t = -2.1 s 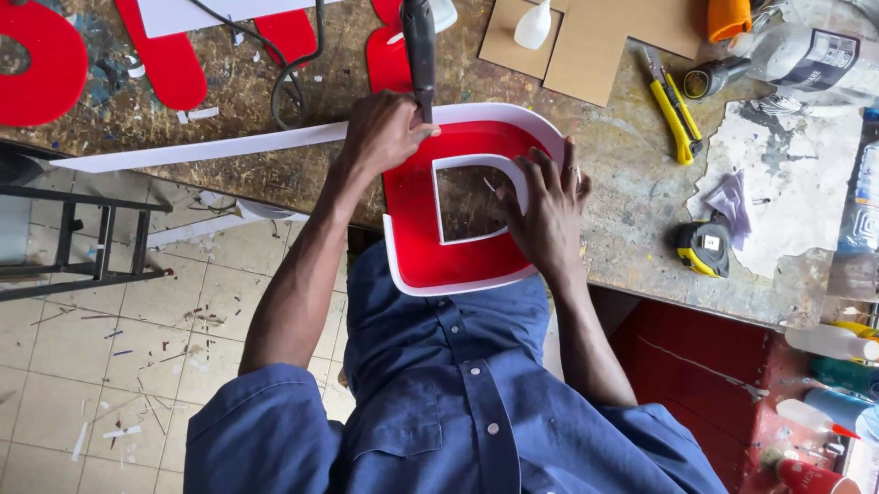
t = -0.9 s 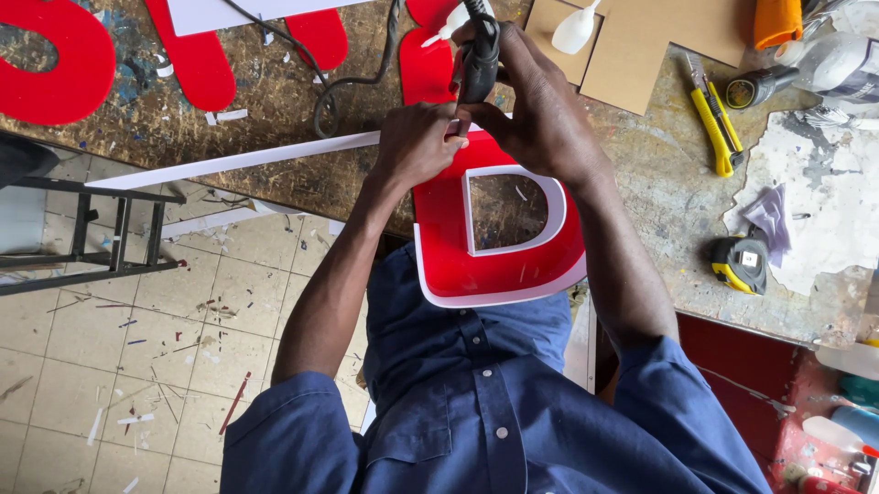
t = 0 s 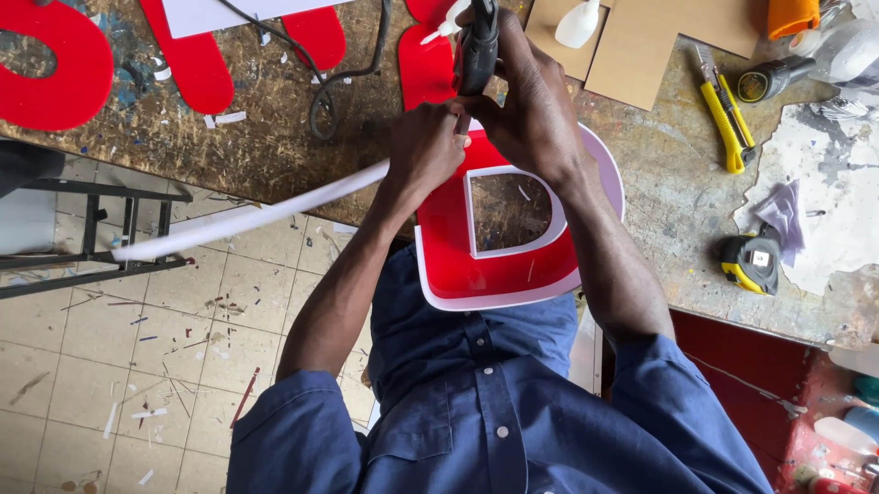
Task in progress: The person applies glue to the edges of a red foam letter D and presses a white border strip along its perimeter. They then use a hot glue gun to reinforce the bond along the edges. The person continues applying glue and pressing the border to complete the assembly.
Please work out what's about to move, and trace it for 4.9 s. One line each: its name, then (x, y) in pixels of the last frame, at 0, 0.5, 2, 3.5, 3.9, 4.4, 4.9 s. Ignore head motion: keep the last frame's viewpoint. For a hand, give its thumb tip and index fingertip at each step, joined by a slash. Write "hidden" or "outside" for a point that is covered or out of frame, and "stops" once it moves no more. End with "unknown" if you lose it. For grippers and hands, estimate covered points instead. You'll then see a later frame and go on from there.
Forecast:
red letter with white border: (445, 209) (442, 204) (442, 195) (448, 195) (447, 196) (523, 201) (565, 167)
long white border strip: (346, 185) (315, 168) (318, 139) (325, 140) (334, 137) (486, 188) (362, 222)
black corded heating tongs: (477, 52) (480, 52) (484, 54) outside (452, 33) stops
left hand: (456, 135)/(459, 126) (420, 132)/(463, 113) (431, 128)/(462, 132) (416, 133)/(455, 116) (430, 137)/(446, 130) (453, 207)/(480, 180) (468, 198)/(475, 182)
right hand: (454, 103)/(463, 21) (458, 105)/(465, 28) (454, 103)/(473, 27) outside (522, 205)/(547, 151) (622, 148)/(598, 138) (508, 189)/(510, 147)

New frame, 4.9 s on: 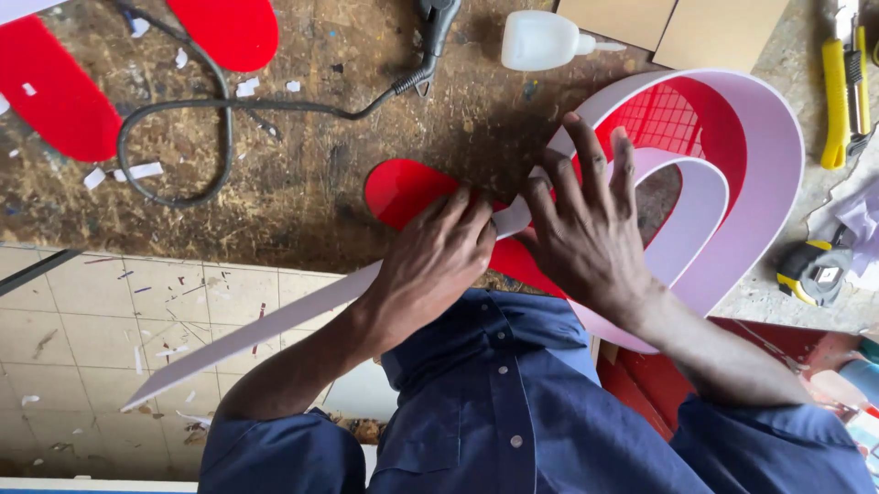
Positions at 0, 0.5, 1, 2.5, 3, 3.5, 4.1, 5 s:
red letter with white border: (604, 206) (609, 207) (626, 215) (575, 238) (564, 223) (566, 231) (564, 235) (561, 226)
long white border strip: (343, 291) (358, 218) (374, 225) (350, 217) (349, 203) (355, 218) (351, 226) (348, 218)
white glue bottle with long thin nozzle: outside outside outside outside outside (749, 191) (646, 345) (615, 341)
left hand: (474, 239)/(483, 216) (480, 231)/(481, 231) (480, 248)/(481, 258) (478, 234)/(501, 216) (469, 224)/(504, 202) (470, 237)/(496, 223) (473, 239)/(485, 234) (480, 229)/(492, 219)
right hand: (525, 217)/(532, 177) (546, 204)/(531, 209) (545, 228)/(529, 219) (569, 112)/(558, 79) outside (683, 183)/(737, 141) (604, 316)/(633, 294) (573, 308)/(604, 307)

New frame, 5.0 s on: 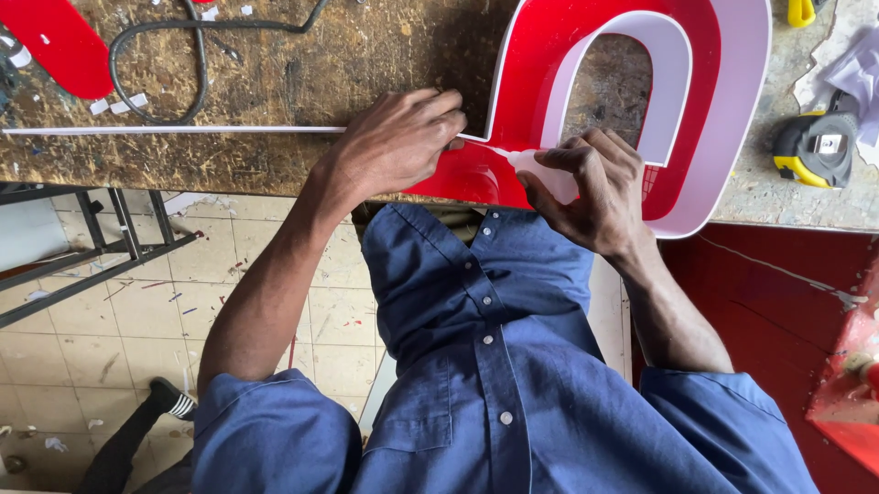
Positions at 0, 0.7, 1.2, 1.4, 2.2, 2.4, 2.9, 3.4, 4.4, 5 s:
red letter with white border: (519, 121) (519, 122) (519, 123) (519, 124) (522, 128) (522, 124) (521, 119) (527, 117) (527, 117) (570, 139)
white glue bottle with long thin nozzle: (552, 174) (555, 177) (561, 175) (563, 174) (567, 165) (568, 165) (646, 129) (589, 13) outside outside
left hand: (439, 134)/(451, 125) (458, 140)/(443, 135) (446, 141)/(443, 135) (445, 143)/(444, 135) (446, 137)/(448, 129) (439, 137)/(449, 128) (431, 129)/(462, 110) (431, 130)/(456, 109) (440, 130)/(465, 107) (434, 132)/(455, 127)
right hand: (521, 171)/(548, 159) (527, 170)/(553, 167) (532, 166)/(558, 165) (533, 163)/(559, 161) (538, 154)/(568, 157) (538, 157)/(568, 156) (647, 123)/(672, 110) (572, 35)/(581, 3) outside (487, 128)/(488, 129)

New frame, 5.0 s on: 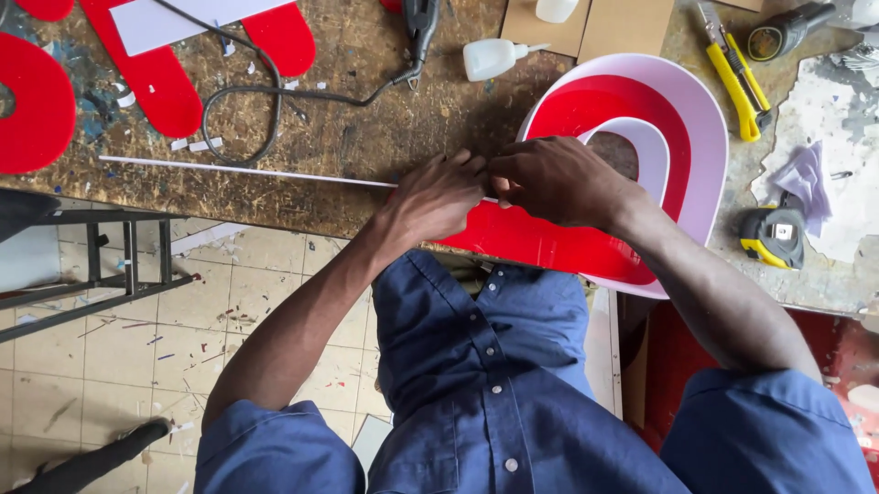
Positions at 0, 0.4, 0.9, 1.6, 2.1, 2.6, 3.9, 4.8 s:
red letter with white border: (570, 213) (563, 208) (559, 208) (557, 209) (558, 208) (556, 207) (531, 200) (529, 195)
long white border strip: (364, 182) (358, 182) (348, 177) (348, 177) (345, 176) (344, 175) (347, 172) (337, 171)
white glue bottle with long thin nozzle: (556, 8) (556, 8) (556, 8) (556, 8) (556, 8) (556, 8) (544, 5) (516, 228)
left hand: (455, 198)/(472, 196) (449, 202)/(473, 200) (424, 195)/(453, 191) (426, 190)/(463, 190) (370, 206)/(396, 183) (409, 189)/(439, 186) (440, 185)/(467, 170) (442, 197)/(454, 188)
right hand: (504, 196)/(504, 197) (498, 198)/(501, 197) (501, 201)/(504, 202) (502, 200)/(501, 200) (508, 203)/(505, 203) (510, 199)/(505, 202) (545, 1)/outside (500, 239)/(514, 215)

